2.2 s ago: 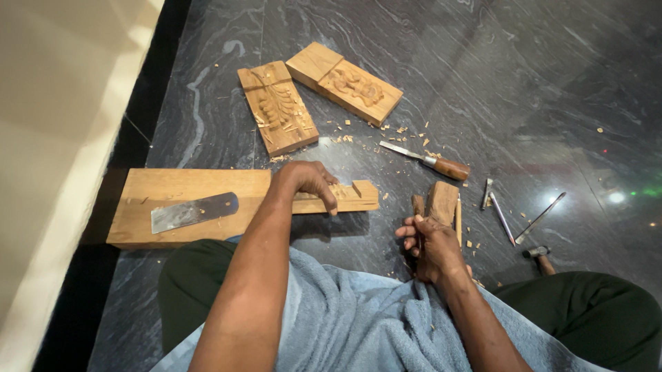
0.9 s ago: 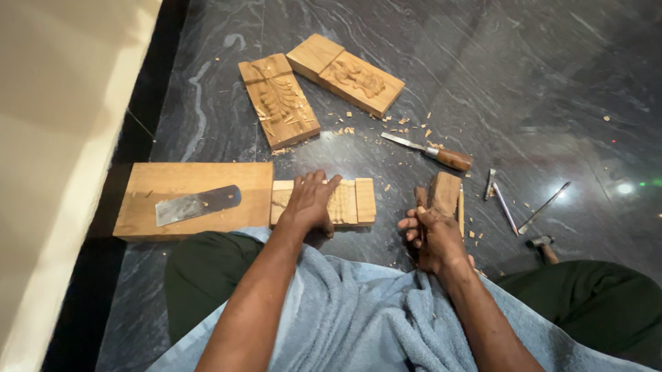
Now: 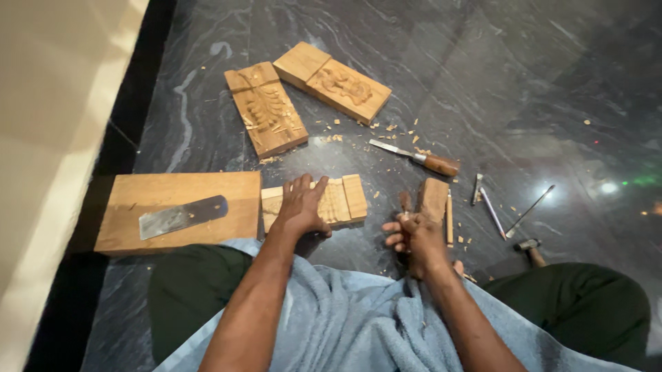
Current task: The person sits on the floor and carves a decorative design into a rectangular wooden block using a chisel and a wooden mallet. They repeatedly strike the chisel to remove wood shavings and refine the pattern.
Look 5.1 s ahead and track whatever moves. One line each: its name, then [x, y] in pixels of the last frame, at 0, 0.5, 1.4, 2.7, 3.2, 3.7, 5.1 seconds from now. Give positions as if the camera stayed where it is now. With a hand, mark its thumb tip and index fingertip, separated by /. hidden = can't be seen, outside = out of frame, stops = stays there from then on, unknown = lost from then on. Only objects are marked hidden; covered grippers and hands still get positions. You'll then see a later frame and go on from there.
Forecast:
small carved wooden block with grooved band: [314, 204] [314, 198] [313, 187] [309, 181] stops
thin dark chisel with short handle: [408, 218] [389, 192] [381, 208] stops
flat steel chisel with brown wooden handle: [417, 158] [417, 158] [416, 154] [354, 227] [355, 227] [354, 223] [349, 212]
left hand: [327, 236]/[326, 177] [331, 229]/[323, 172] [336, 212]/[317, 159] [335, 200]/[315, 152] [335, 206]/[316, 153] [334, 205]/[318, 159] [334, 207]/[318, 161]
right hand: [404, 217]/[397, 221] [391, 199]/[397, 199] [424, 162]/[427, 155] [358, 257]/[360, 227] [359, 256]/[361, 229] [353, 254]/[356, 224] [353, 243]/[353, 214]

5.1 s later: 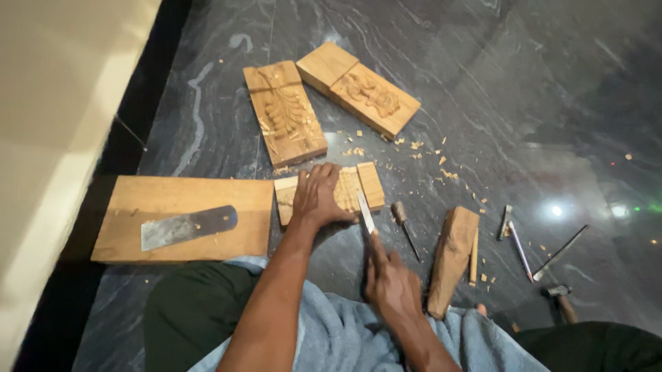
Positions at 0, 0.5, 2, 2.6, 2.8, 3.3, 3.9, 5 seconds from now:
right hand: [373, 266]/[376, 234] [371, 261]/[374, 229] [373, 258]/[375, 232] [374, 257]/[373, 229] [373, 252]/[371, 223] [370, 243]/[369, 217] stops

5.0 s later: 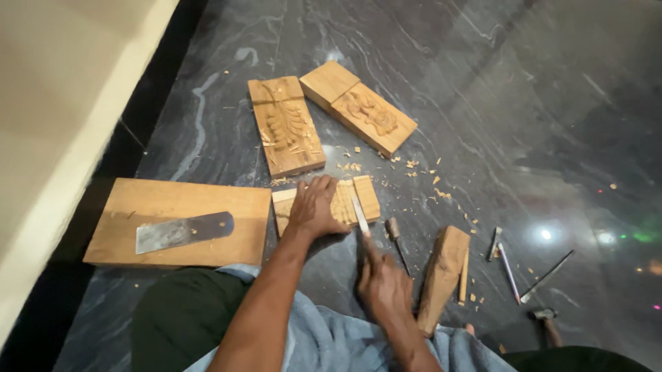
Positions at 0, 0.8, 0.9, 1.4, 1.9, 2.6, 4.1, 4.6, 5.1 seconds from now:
flat steel chisel with brown wooden handle: [366, 235] [364, 234] [361, 219] [359, 220] [362, 246] [357, 234] [359, 237] [360, 239] [359, 243]
right hand: [364, 257]/[364, 232] [365, 256]/[361, 226] [363, 253]/[361, 227] [357, 242]/[357, 217] [359, 278]/[361, 243] [358, 268]/[359, 233] [359, 268]/[358, 236] [357, 269]/[359, 239] [356, 264]/[357, 232]

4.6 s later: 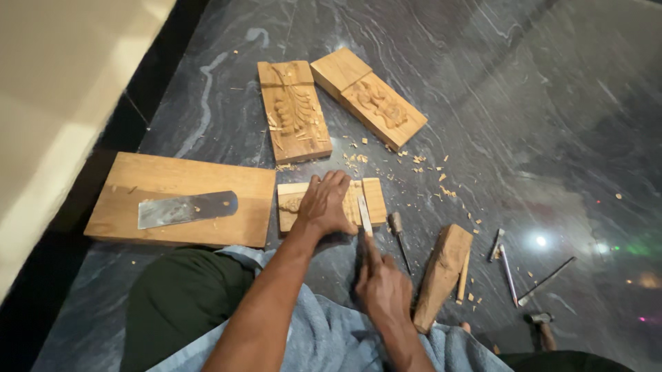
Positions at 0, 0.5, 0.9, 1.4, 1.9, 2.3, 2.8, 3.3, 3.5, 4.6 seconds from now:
flat steel chisel with brown wooden handle: [369, 236] [368, 239] [368, 230] [368, 238] [366, 223] [371, 241] [369, 225] [372, 237] [370, 233] [372, 245]
right hand: [364, 265]/[368, 235] [364, 260]/[367, 228] [364, 259]/[367, 228] [365, 260]/[368, 227] [365, 255]/[367, 226] [364, 254]/[366, 227] [365, 249]/[367, 222] [364, 261]/[367, 228] [366, 262]/[369, 230] [368, 268]/[370, 236]

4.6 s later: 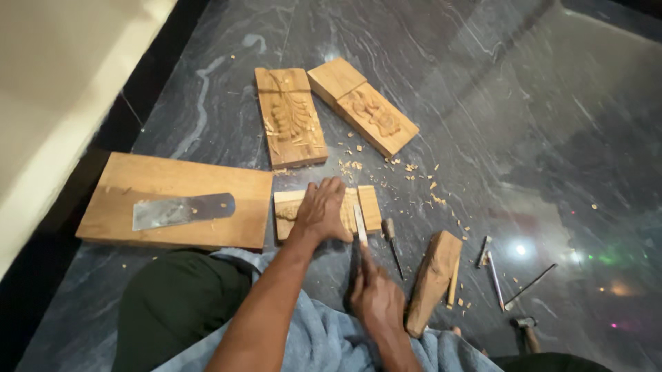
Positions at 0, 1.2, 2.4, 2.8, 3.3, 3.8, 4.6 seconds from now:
flat steel chisel with brown wooden handle: [364, 245] [365, 239] [361, 234] [361, 220] [360, 223] [362, 217] [366, 235]
right hand: [360, 267]/[362, 235] [360, 268]/[363, 241] [361, 264]/[361, 235] [360, 251]/[361, 225] [363, 255]/[363, 228] [361, 249]/[362, 225] [365, 265]/[366, 235]

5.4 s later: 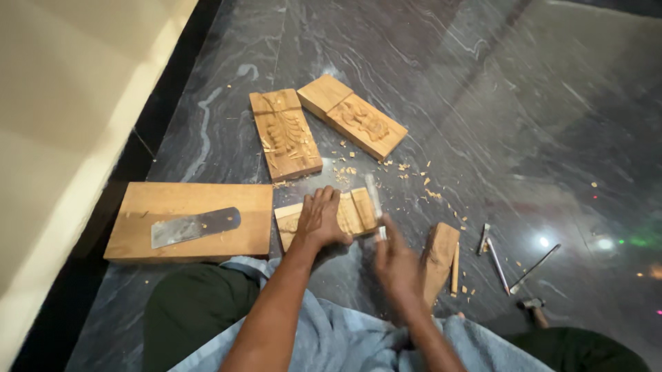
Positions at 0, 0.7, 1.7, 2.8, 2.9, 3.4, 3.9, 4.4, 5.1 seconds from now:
small carved wooden block with grooved band: [326, 219] [367, 235] [338, 218] [342, 210] stops
flat steel chisel with brown wooden handle: [381, 220] [472, 243] [435, 255] [329, 251] [325, 245] [326, 241] [328, 244] [330, 245] [331, 249]
left hand: [349, 242]/[338, 194] [340, 212]/[358, 186] [314, 248]/[301, 206] [310, 247]/[302, 194] [308, 247]/[301, 195] [308, 246]/[301, 193] stops
right hand: [380, 240]/[384, 218] [470, 264]/[479, 239] [434, 273]/[439, 250] [328, 281]/[329, 255] [324, 268]/[325, 244] [327, 272]/[327, 245] [328, 269]/[329, 245] [324, 263]/[325, 234] [330, 275]/[331, 247]

